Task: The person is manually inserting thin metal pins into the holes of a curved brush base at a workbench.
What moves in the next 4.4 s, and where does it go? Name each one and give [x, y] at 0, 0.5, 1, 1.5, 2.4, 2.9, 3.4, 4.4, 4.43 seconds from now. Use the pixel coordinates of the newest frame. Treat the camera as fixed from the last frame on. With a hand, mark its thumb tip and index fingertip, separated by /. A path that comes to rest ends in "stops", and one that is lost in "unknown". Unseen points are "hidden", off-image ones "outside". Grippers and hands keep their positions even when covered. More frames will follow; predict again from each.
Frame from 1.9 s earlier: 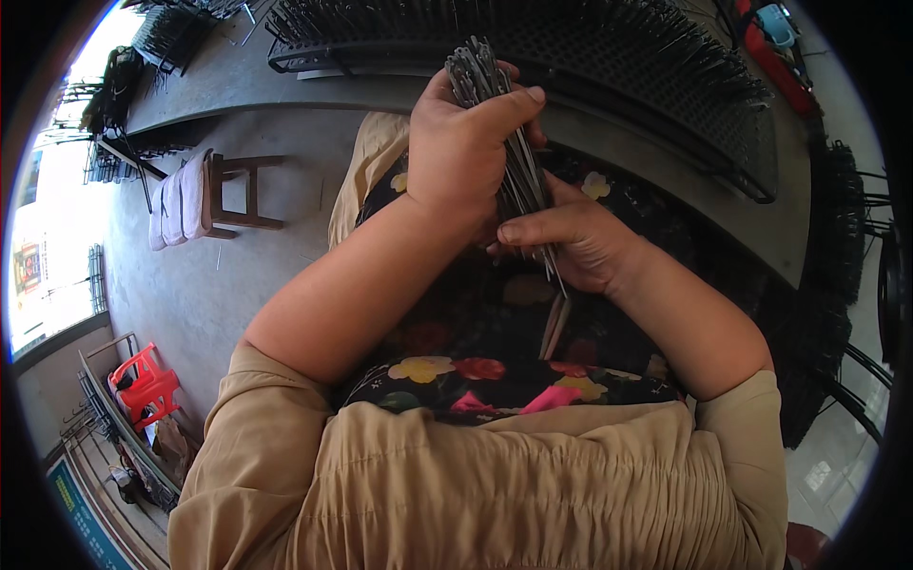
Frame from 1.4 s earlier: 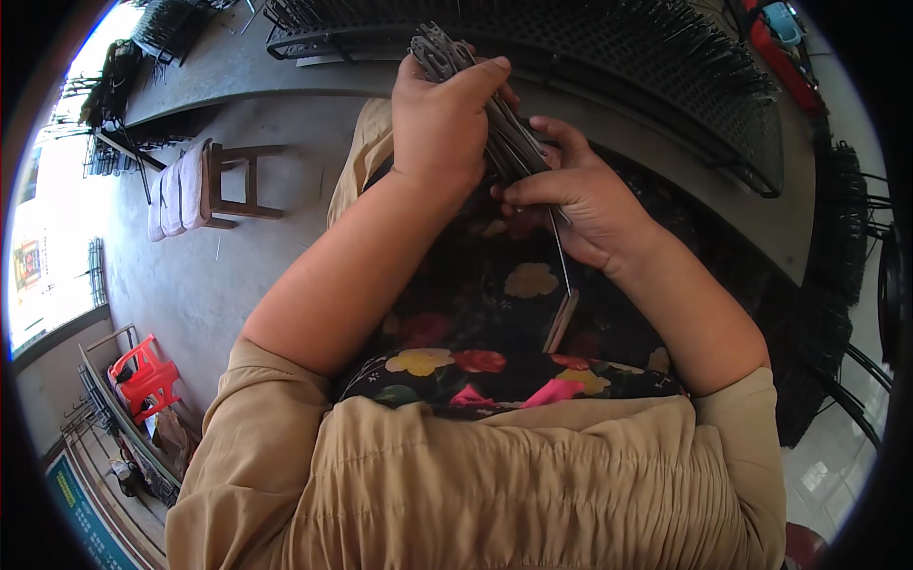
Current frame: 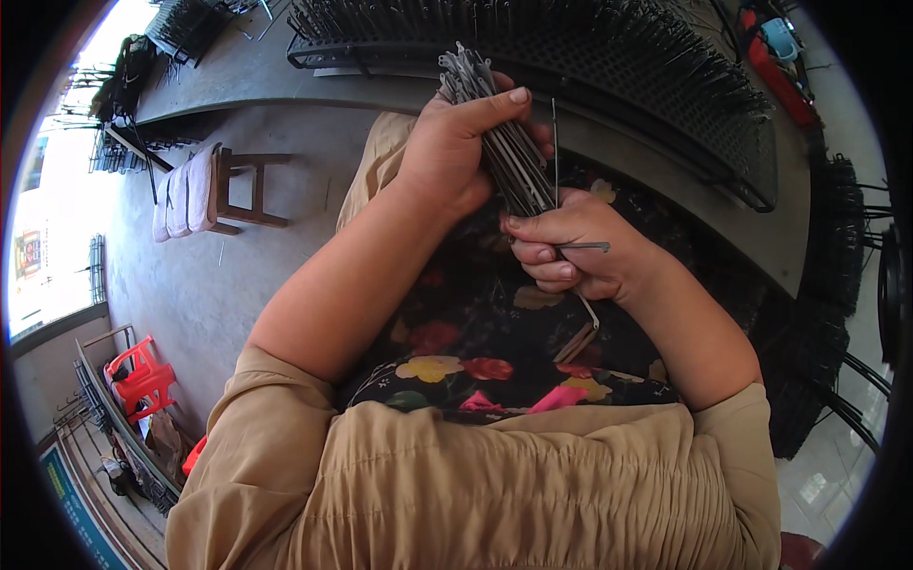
bundle of thin metal pins: [505, 140] [428, 115] [395, 116] [454, 161] [508, 205] [528, 227] [524, 229] [504, 187] [504, 188]
small bunch of metal pins: [556, 185] [573, 231] [502, 231] [554, 116] [544, 180] hidden hidden hidden hidden
left hand: [517, 87]/[506, 88] [404, 39]/[400, 65] [371, 43]/[366, 66] [461, 94]/[457, 105] [528, 166]/[542, 154] [545, 188]/[563, 156] [560, 219]/[567, 187] [548, 173]/[547, 182] [545, 169]/[543, 178]
right hand: [511, 220]/[513, 228] [523, 240]/[508, 249] [524, 239]/[515, 234] [542, 147]/[541, 157] [536, 135]/[550, 98] [530, 156]/[535, 108] [520, 153]/[513, 129] [589, 288]/[574, 283] [584, 312]/[570, 306]

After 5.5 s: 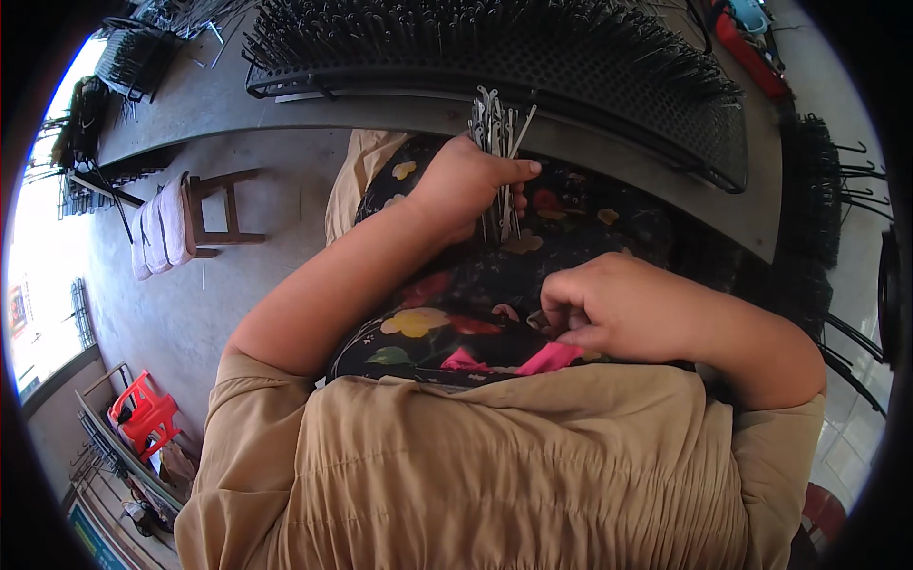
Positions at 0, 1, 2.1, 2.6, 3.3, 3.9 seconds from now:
bundle of thin metal pins: [496, 164] [502, 168] [557, 170] [531, 114] [505, 108] [498, 110]
thin metal pin: hidden hidden hidden [597, 99] [653, 29] hidden
left hand: [536, 168]/[526, 168] [543, 180]/[530, 165] [578, 226]/[587, 196] [569, 162]/[574, 140] [536, 145]/[534, 138] [525, 139]/[522, 134]
right hand: [566, 340]/[562, 323] [588, 367]/[577, 360] [533, 128]/[537, 96] [662, 75]/[677, 50] [640, 34]/[671, 15] [620, 25]/[619, 16]

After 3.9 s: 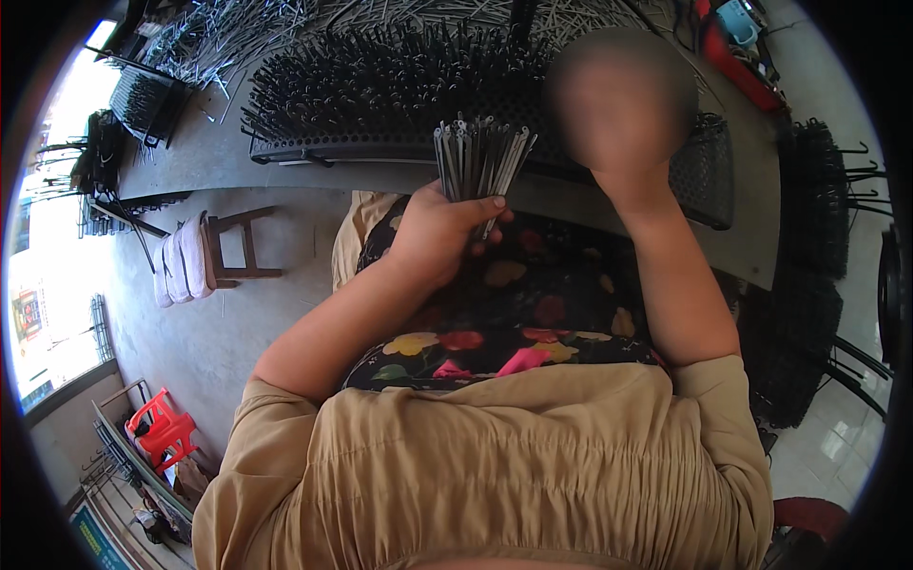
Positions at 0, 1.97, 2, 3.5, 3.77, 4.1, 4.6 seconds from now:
bundle of thin metal pins: [475, 174] [492, 173] [492, 173] [491, 182] [498, 195] [501, 192] [493, 198]
thin metal pin: hidden hidden hidden [561, 189] [632, 106] [615, 97] hidden
left hand: [500, 202]/[499, 195] [514, 203]/[512, 202] [514, 203]/[512, 202] [516, 220]/[519, 217] stops
right hand: [583, 79]/[580, 70] [624, 77]/[642, 58] [624, 76]/[641, 58] [593, 160]/[604, 138] [653, 106]/[674, 96] [634, 89]/[649, 81] [586, 159]/[592, 140]

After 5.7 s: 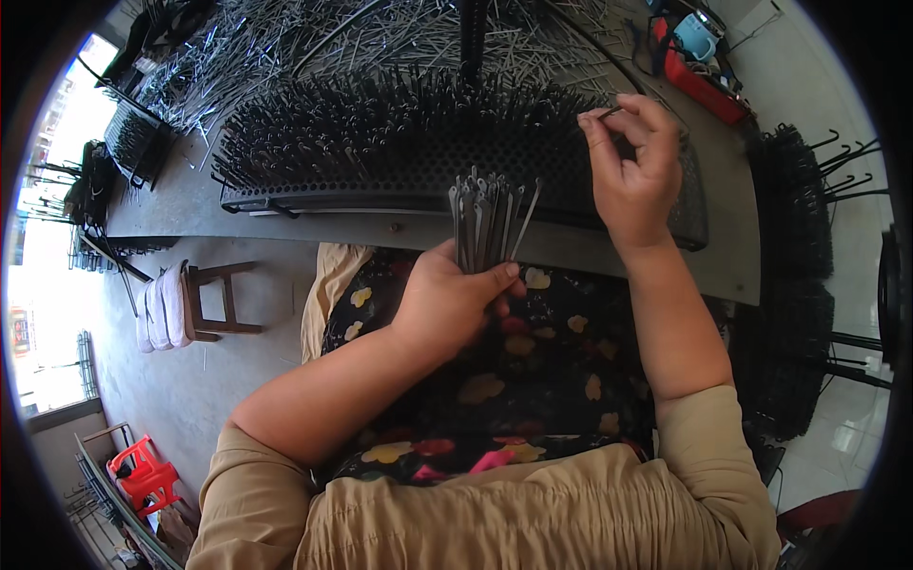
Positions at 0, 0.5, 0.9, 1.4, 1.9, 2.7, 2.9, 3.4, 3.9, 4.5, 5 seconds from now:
bundle of thin metal pins: [485, 232] [480, 233] [487, 241] [487, 243] [487, 229] [491, 220] [490, 212] [495, 221] [492, 211] stops
thin metal pin: [526, 221] [523, 222] [588, 178] [614, 129] [588, 113] hidden hidden hidden hidden hidden hidden
thin metal pin: hidden hidden hidden [531, 237] [532, 225] [633, 145] [621, 120] hidden hidden hidden hidden
left hand: [514, 268]/[509, 267] [508, 265]/[501, 264] [516, 280]/[514, 271] [510, 278]/[508, 269] [513, 261]/[513, 259] [510, 256]/[512, 259] [510, 248]/[510, 251] [508, 257]/[506, 262] [508, 252]/[505, 250] [506, 255]/[504, 255] [506, 246]/[502, 242]
right hand: [597, 119]/[627, 99] [598, 134]/[595, 118] [585, 174]/[614, 129] [603, 128]/[646, 107] [597, 128]/[594, 112] [626, 153]/[666, 121] [632, 127]/[668, 100] [608, 141]/[619, 123] [610, 128]/[622, 103] [605, 136]/[613, 109] [605, 122]/[604, 106]

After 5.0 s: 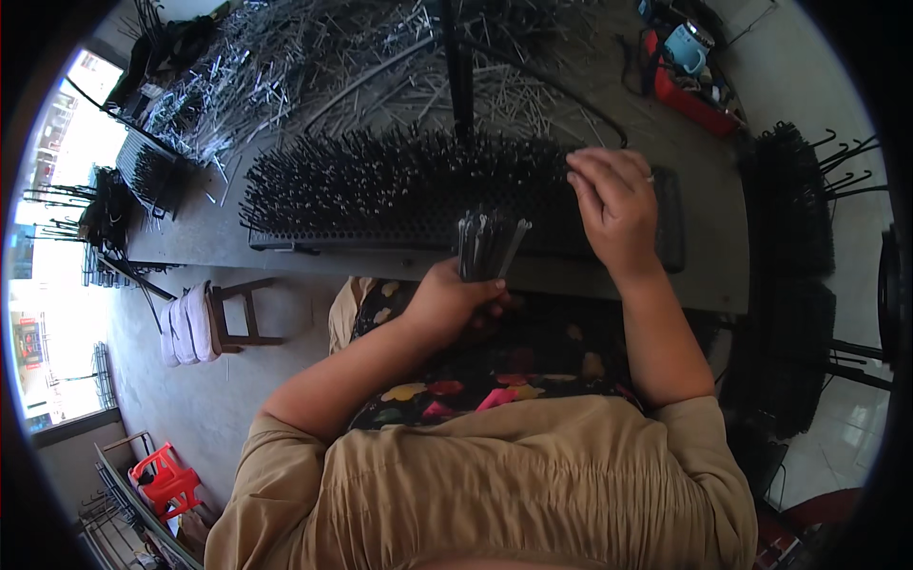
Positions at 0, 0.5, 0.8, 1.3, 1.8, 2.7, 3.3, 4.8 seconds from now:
thin metal pin: hidden hidden hidden hidden [524, 251] [535, 263] [615, 190] [603, 189]
left hand: [499, 282]/[497, 277] [500, 285]/[499, 287] [499, 281]/[497, 278] [503, 284]/[499, 281] [504, 289]/[502, 284] [511, 295]/[510, 291] [505, 287]/[502, 286] [506, 287]/[504, 285]
right hand: [581, 174]/[578, 163] [579, 177]/[579, 172] [574, 178]/[577, 175] [577, 177]/[575, 167] [563, 231]/[563, 211] [546, 244]/[543, 237] [654, 187]/[650, 180] [641, 191]/[643, 178]

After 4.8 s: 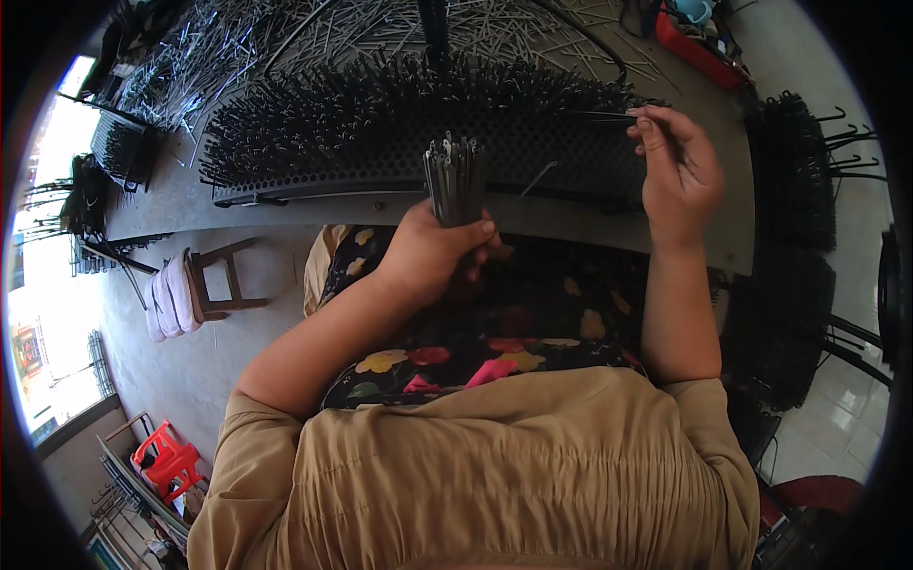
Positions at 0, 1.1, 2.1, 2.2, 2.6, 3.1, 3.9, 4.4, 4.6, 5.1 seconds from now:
bundle of thin metal pins: [456, 188] hidden [475, 190] [477, 188] [468, 185] [480, 185] [481, 188] [494, 191] [481, 191] [481, 192]
thin metal pin: [602, 115] [584, 81] hidden hidden hidden hidden hidden hidden hidden hidden
thin metal pin: [536, 181] hidden [624, 110] [627, 108] hidden hidden hidden hidden hidden hidden
thin metal pin: hidden hidden hidden hidden hidden [595, 146] [621, 118] hidden hidden hidden
thin metal pin: hidden hidden hidden hidden hidden hidden hidden [556, 191] [640, 134] [652, 128]
right hand: [647, 120]/[648, 105] [595, 94]/[596, 75] [621, 114]/[645, 91] [627, 109]/[652, 90] [601, 120]/[606, 110] [627, 130]/[644, 112] [630, 122]/[632, 113] [584, 173]/[586, 156] [686, 136]/[693, 127] [693, 132]/[698, 124]

